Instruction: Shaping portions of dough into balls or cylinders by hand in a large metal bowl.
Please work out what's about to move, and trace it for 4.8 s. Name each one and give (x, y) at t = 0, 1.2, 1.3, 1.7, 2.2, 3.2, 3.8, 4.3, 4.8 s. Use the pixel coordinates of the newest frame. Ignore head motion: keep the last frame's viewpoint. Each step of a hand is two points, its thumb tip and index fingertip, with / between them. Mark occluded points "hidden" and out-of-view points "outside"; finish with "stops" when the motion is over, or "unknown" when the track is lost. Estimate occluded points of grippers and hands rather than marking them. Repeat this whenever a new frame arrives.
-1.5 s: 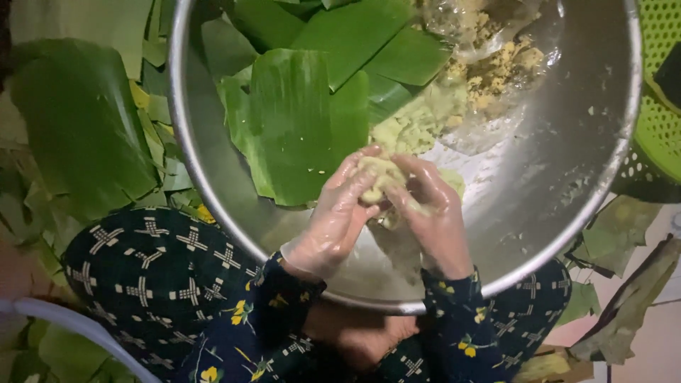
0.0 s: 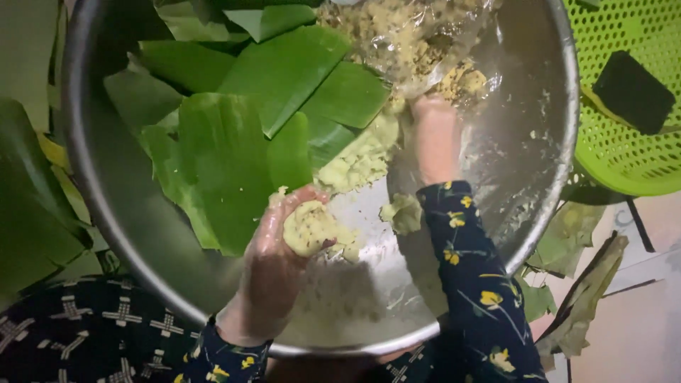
pale green dough portion with filling: (310, 228) (316, 248) (317, 267) (372, 230) (395, 249) (207, 204) (240, 203) (275, 221) (286, 237)
banana leaf wrapper piece: (223, 170) (223, 170) (223, 170) (243, 173) (263, 206) (193, 213) (218, 197) (269, 243) (262, 240)
left hand: (342, 247)/(314, 193) (269, 229)/(289, 179) (276, 237)/(302, 183) (255, 198)/(294, 170) (264, 203)/(255, 179) (156, 171)/(225, 180) (176, 174)/(226, 161) (246, 199)/(312, 187) (246, 200)/(316, 202)
right hand: (399, 118)/(409, 117) (326, 242)/(327, 210) (324, 247)/(330, 220) (377, 217)/(383, 189) (400, 250)/(417, 211) (352, 233)/(340, 218) (355, 291)/(356, 292) (292, 235)/(284, 206) (299, 260)/(290, 214)

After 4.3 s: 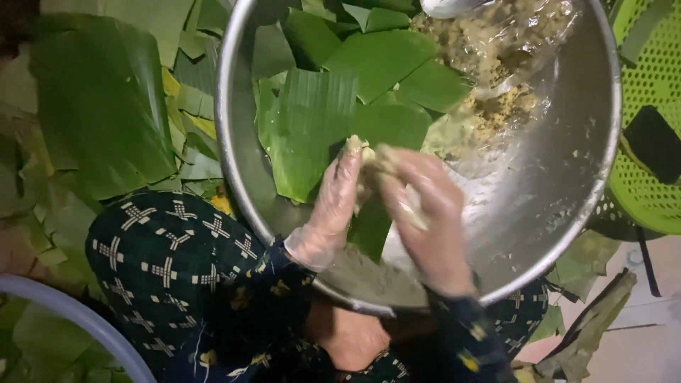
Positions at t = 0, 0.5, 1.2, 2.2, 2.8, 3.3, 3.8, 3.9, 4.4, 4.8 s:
pale green dough portion with filling: (365, 170) (360, 192) (358, 189) hidden hidden hidden hidden hidden hidden hidden
banana leaf wrapper piece: (378, 176) (376, 171) (372, 171) (368, 228) (338, 221) hidden hidden hidden hidden hidden
pale green dough lump: (444, 208) (444, 208) (444, 208) (444, 208) (444, 208) (384, 210) (355, 245) (339, 253) (393, 196) (378, 206)
left hand: (351, 143)/(392, 153) (353, 143)/(393, 166) (367, 151)/(370, 164) (377, 161)/(384, 183) (364, 177)/(378, 202) (134, 261)/(126, 232) (401, 155)/(413, 145) (369, 137)/(376, 127) (371, 154)/(407, 161) (385, 162)/(405, 169)
right hand: (383, 181)/(379, 156) (357, 220)/(361, 176) (372, 224)/(374, 216) (348, 202)/(346, 182) (336, 235)/(332, 222) (364, 209)/(385, 185) (352, 243)/(340, 216) (330, 254)/(327, 230) (382, 211)/(402, 152) (381, 204)/(382, 201)

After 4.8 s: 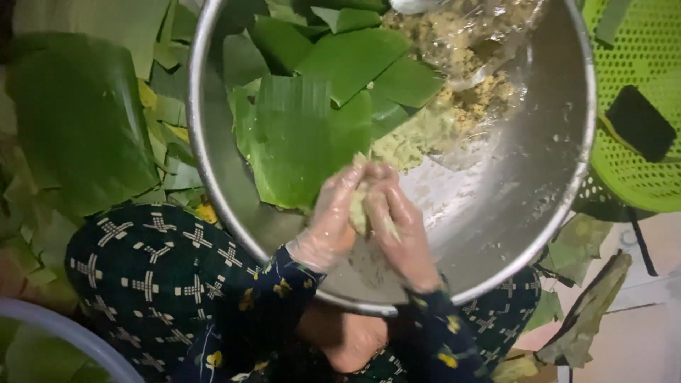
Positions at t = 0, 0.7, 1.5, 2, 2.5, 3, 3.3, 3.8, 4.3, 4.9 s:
pale green dough lump: (362, 205) (369, 210) (353, 183) (322, 172) (349, 190) (363, 194) (364, 187) stops
left hand: (364, 161)/(385, 166) (372, 168)/(388, 158) (367, 163)/(361, 148) (288, 131)/(318, 126) (344, 174)/(350, 134) (350, 153)/(372, 143) (356, 160)/(372, 144) (363, 162)/(375, 144) stops
right hand: (365, 203)/(366, 200) (358, 213)/(363, 197) (363, 195)/(372, 182) (357, 208)/(361, 180) (345, 214)/(364, 162) (371, 206)/(368, 197) (354, 208)/(363, 200) (354, 209)/(366, 185) (348, 206)/(363, 197) (351, 205)/(362, 197)

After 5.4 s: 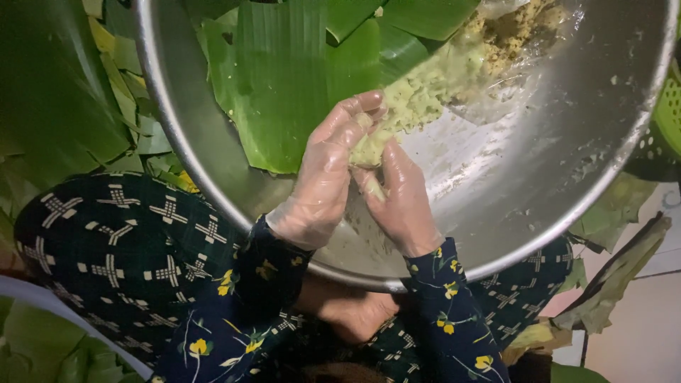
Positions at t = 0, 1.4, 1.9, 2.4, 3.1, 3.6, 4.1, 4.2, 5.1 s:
right hand: (353, 167)/(366, 160) (355, 169)/(366, 161) (357, 167)/(366, 162) (361, 169)/(362, 151) (360, 169)/(363, 155) (360, 167)/(358, 144) (361, 169)/(359, 154) stops

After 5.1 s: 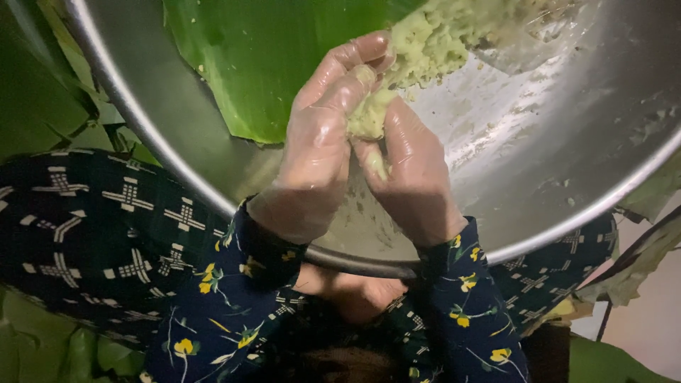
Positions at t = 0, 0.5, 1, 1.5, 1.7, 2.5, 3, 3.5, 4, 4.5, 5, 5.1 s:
left hand: (368, 74)/(383, 46) (363, 72)/(386, 42) (362, 73)/(388, 43) (364, 78)/(390, 44) (364, 74)/(392, 50) (367, 83)/(400, 52) (368, 78)/(398, 52) (371, 76)/(397, 54) (366, 76)/(390, 55) (364, 75)/(382, 40) stops
right hand: (366, 137)/(362, 121) (369, 129)/(371, 104) (375, 129)/(375, 126) (375, 123)/(375, 122) (377, 125)/(374, 124) (377, 122)/(370, 113) (368, 128)/(374, 101) (374, 123)/(370, 104) (373, 124)/(371, 112) (371, 122)/(369, 104) (360, 129)/(365, 119) (362, 119)/(368, 136)

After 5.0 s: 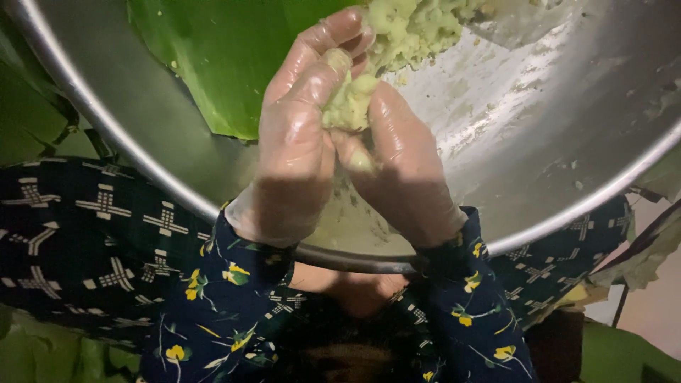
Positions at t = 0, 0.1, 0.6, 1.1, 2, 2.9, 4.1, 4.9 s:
pale green dough lump: (349, 103) (349, 102) (359, 112) (369, 118) (344, 85) (352, 85) (344, 78) (343, 82)
pinch of yellow filling: hidden hidden hidden hidden hidden outside (354, 80) (347, 86)
left hand: (336, 61)/(358, 23) (338, 62)/(357, 24) (323, 64)/(385, 28) (356, 56)/(391, 48) (352, 78)/(342, 35) (330, 58)/(365, 40) (333, 55)/(350, 21) (324, 61)/(338, 29)
right hand: (343, 121)/(348, 110) (345, 110)/(353, 128) (351, 118)/(349, 100) (363, 126)/(359, 67) (376, 125)/(379, 98) outside (346, 94)/(340, 69) (342, 97)/(337, 83)

